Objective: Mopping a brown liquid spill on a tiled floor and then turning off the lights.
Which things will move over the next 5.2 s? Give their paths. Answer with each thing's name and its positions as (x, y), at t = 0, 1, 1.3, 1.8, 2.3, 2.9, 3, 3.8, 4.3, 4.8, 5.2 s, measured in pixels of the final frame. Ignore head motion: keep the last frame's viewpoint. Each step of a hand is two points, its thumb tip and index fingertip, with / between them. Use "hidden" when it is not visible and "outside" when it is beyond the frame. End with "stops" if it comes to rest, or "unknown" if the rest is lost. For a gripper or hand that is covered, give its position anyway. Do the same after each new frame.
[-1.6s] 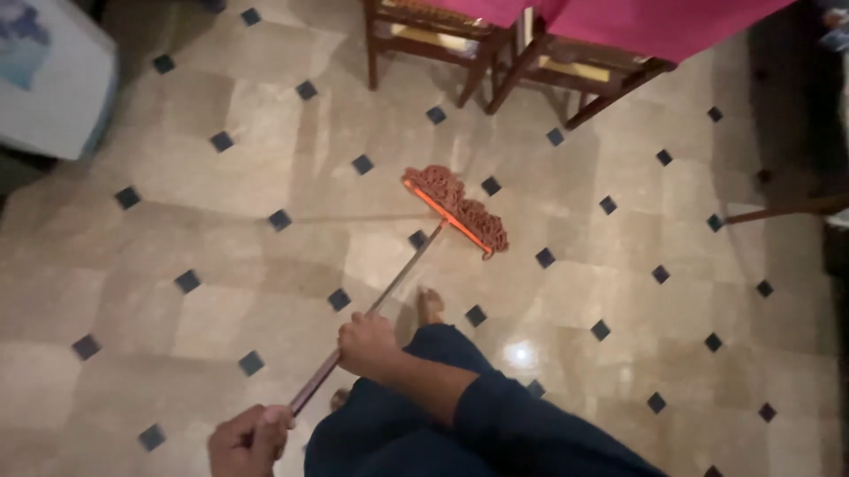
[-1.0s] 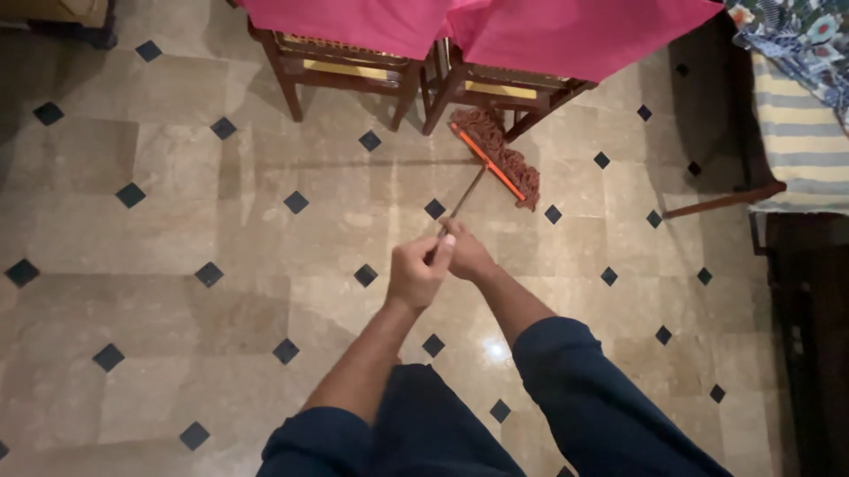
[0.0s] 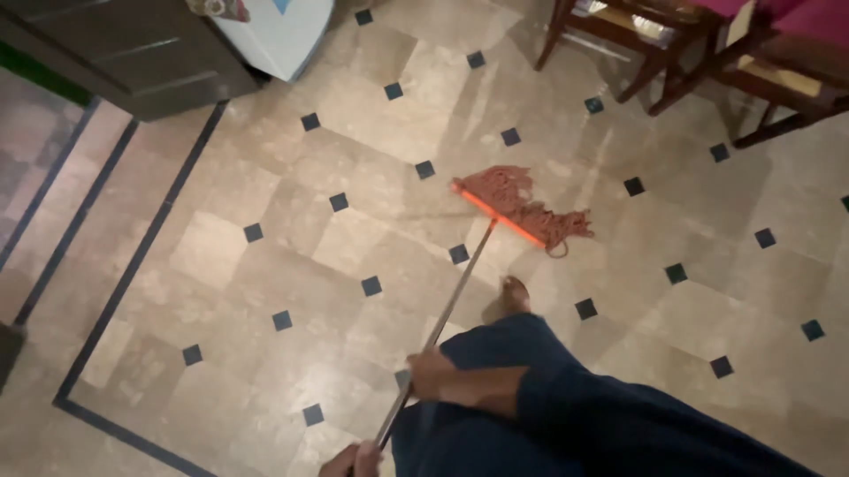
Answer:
orange string mop with metal handle: (494, 223) (621, 8) (523, 77) (366, 80) (397, 4) (446, 23) (433, 36) (227, 214) (192, 311) (310, 297) (415, 284)
right hand: (409, 385)/(411, 370) (537, 133)/(545, 123) (406, 192)/(425, 188) (298, 179)/(303, 184) (339, 85)/(341, 92) (358, 99)/(376, 109) (342, 133)/(368, 141) outside (35, 312)/(62, 322) (187, 298)/(205, 307) (306, 265)/(326, 280)

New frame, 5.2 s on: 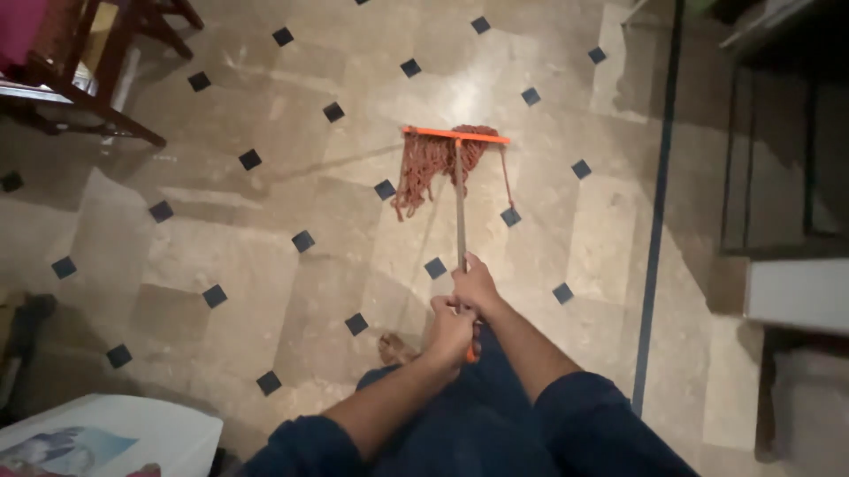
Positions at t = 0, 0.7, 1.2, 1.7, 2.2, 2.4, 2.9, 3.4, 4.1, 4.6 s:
orange string mop with metal handle: (458, 144) outside (428, 29) (368, 202) (358, 128) (359, 46) (382, 4) (472, 184) (553, 112) outside
left hand: (475, 310)/(463, 305) (476, 100)/(470, 101) (435, 195)/(431, 185) outside/(370, 461) (387, 340)/(379, 322) (403, 205)/(396, 196) (441, 170)/(434, 163) (477, 438)/(464, 418) (569, 282)/(563, 277) (610, 48)/(603, 44)
right hand: (456, 271)/(464, 254) (465, 108)/(475, 97) (428, 190)/(443, 165) (376, 374)/(383, 366) (384, 270)/(373, 259) (392, 172)/(389, 163) (427, 139)/(427, 133) (479, 347)/(479, 343) (536, 242)/(539, 238) (586, 53)/(578, 43)

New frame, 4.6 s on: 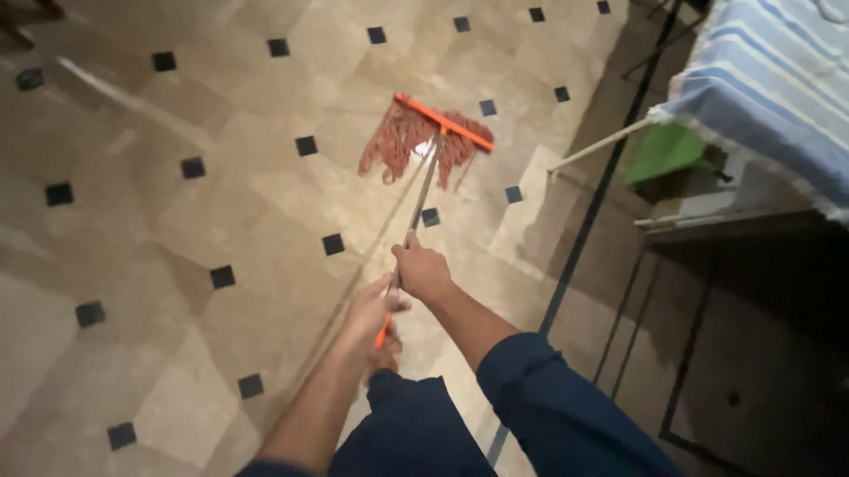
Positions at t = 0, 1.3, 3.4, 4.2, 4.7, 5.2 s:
orange string mop with metal handle: (442, 131) (423, 414) (552, 355) (681, 251) (562, 402) (597, 416)
left hand: (400, 303)/(406, 285) outside unknown
right hand: (399, 276)/(398, 257) outside (437, 465)/(434, 463) (582, 344)/(578, 341) outside outside/(470, 472)

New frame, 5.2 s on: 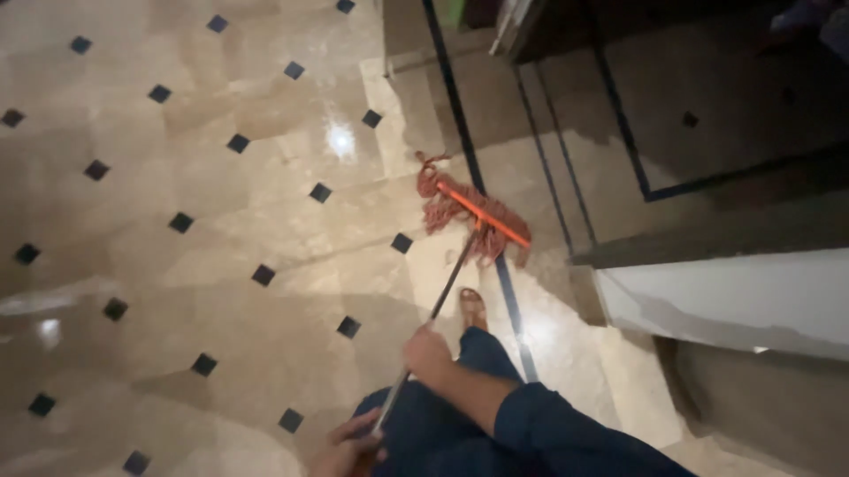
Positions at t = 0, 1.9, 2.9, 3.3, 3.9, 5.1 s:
orange string mop with metal handle: (478, 225) (552, 284) outside outside (348, 425) outside
left hand: (379, 438)/(379, 413) outside unknown
right hand: (417, 350)/(420, 340) (523, 427)/(522, 419) outside outside outside/(399, 451) outside

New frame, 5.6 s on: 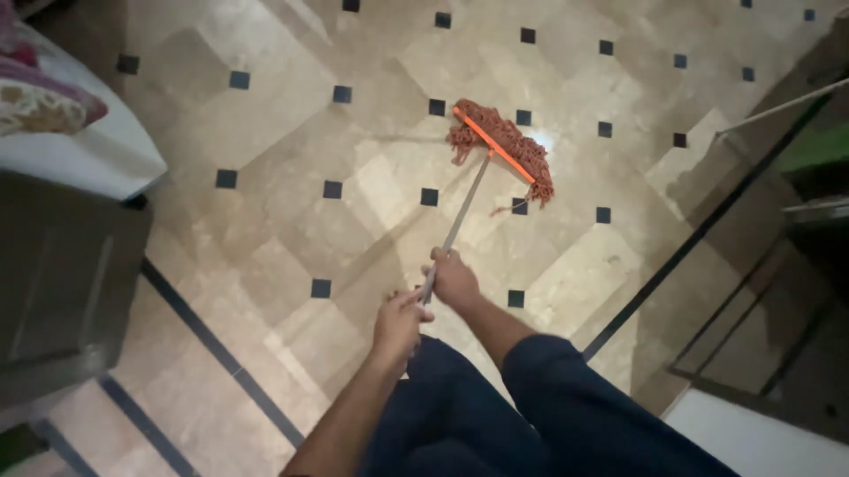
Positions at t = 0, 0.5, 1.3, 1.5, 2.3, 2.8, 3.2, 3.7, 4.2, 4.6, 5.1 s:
orange string mop with metal handle: (491, 154) (405, 235) (250, 332) (281, 273) (364, 112) (328, 8) outside outside (345, 92) (262, 20) outside
left hand: (417, 308)/(426, 290) (299, 476)/(311, 461) outside outside/(337, 475) (446, 305)/(477, 278) (462, 184)/(466, 180) (329, 20)/(330, 20) (338, 57)/(341, 56) (492, 272)/(492, 267) (419, 177)/(414, 180) (196, 65)/(194, 56)
right hand: (424, 270)/(433, 257) (342, 378)/(346, 369) (286, 463)/(273, 430) (337, 401)/(326, 376) (497, 297)/(491, 285) (480, 184)/(479, 176) outside (342, 33)/(342, 30) (535, 289)/(530, 273) (433, 171)/(430, 164) (172, 41)/(174, 38)

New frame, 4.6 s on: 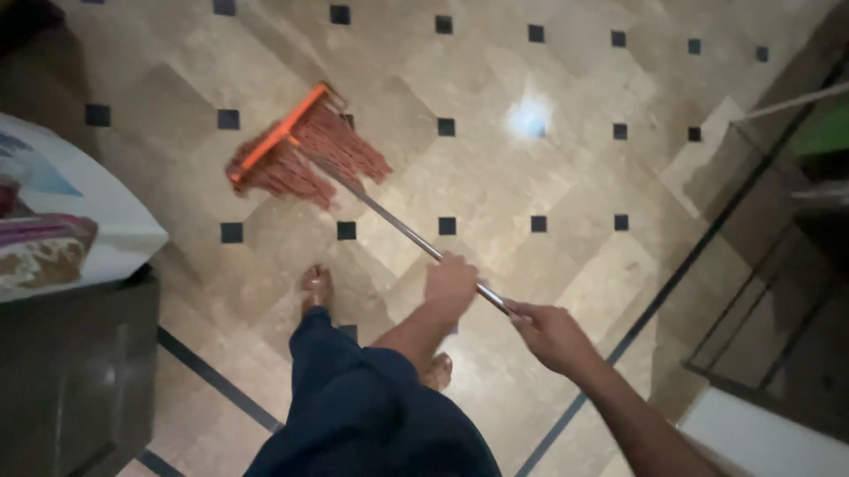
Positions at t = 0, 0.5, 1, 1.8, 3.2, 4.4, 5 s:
orange string mop with metal handle: (293, 140) (12, 27) (189, 227) (218, 183) (480, 447) outside outside
left hand: (475, 281)/(467, 279) (213, 177)/(208, 163) (393, 363)/(386, 360) (315, 358)/(312, 333) outside outside outside
right hand: (513, 318)/(505, 301) (203, 196)/(200, 183) (409, 430)/(398, 402) (322, 425)/(322, 395) outside outside outside

